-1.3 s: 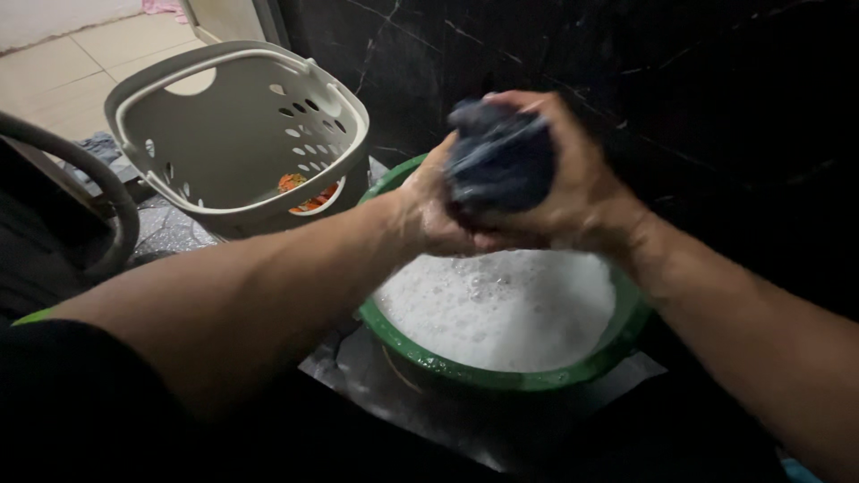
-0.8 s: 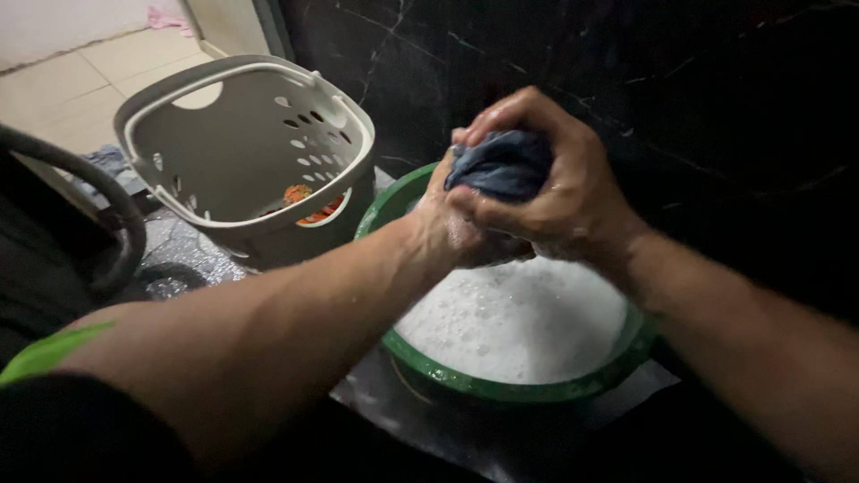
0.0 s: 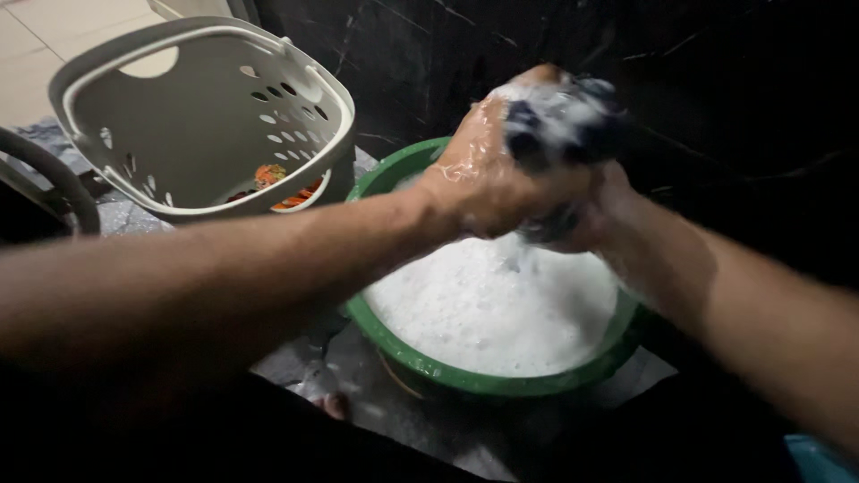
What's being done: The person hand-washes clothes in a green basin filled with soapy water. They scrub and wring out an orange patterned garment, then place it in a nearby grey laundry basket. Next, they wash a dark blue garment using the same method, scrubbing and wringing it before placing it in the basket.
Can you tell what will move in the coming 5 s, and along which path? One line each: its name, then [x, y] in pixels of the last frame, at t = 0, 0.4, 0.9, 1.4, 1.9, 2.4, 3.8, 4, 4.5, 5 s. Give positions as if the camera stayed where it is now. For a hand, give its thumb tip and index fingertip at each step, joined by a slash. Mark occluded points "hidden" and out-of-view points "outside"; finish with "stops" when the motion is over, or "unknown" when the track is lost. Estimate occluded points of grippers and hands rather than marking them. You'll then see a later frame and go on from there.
dark blue garment: [557, 148] [600, 223] [609, 241] [570, 291] [568, 271] [275, 127] [261, 188] stops
left hand: [595, 175]/[578, 119] [602, 244]/[635, 167] [592, 262]/[639, 219] [551, 301]/[587, 294] [564, 276]/[591, 264] [355, 113]/[322, 33] [352, 229]/[365, 208] [358, 237]/[365, 210] [424, 197]/[418, 192] [539, 274]/[573, 236]
right hand: [551, 124]/[508, 144] [508, 126]/[487, 153] [477, 149]/[479, 170] [449, 209]/[471, 219] [448, 166]/[454, 181] [469, 268]/[481, 276] [403, 268]/[411, 271] [410, 269]/[417, 273] [454, 271]/[456, 278] [463, 240]/[462, 250]

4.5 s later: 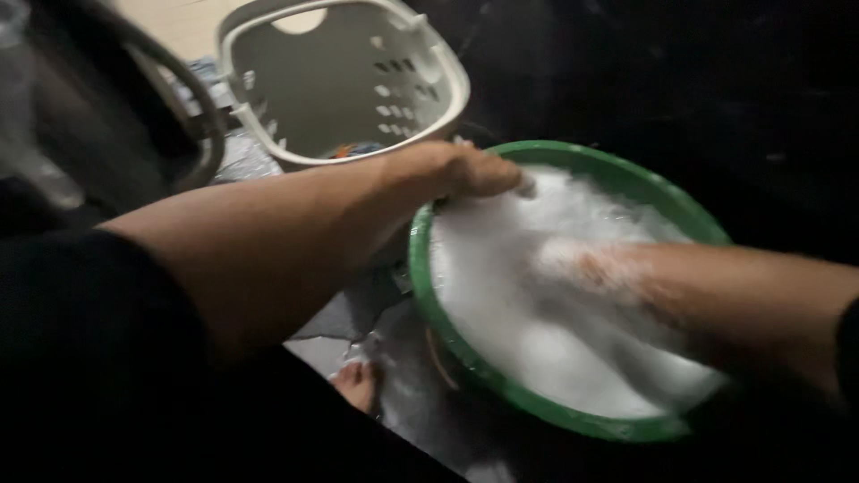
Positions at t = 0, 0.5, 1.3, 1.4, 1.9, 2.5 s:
left hand: [525, 196]/[517, 190] [635, 304]/[688, 274] [596, 227]/[579, 228] [576, 217]/[572, 222] [550, 240]/[557, 235] [574, 274]/[579, 238]
right hand: [531, 278]/[529, 285] [554, 249]/[548, 259] [637, 222]/[630, 214] [659, 225]/[676, 231] [637, 287]/[652, 258] [839, 226]/[829, 162]

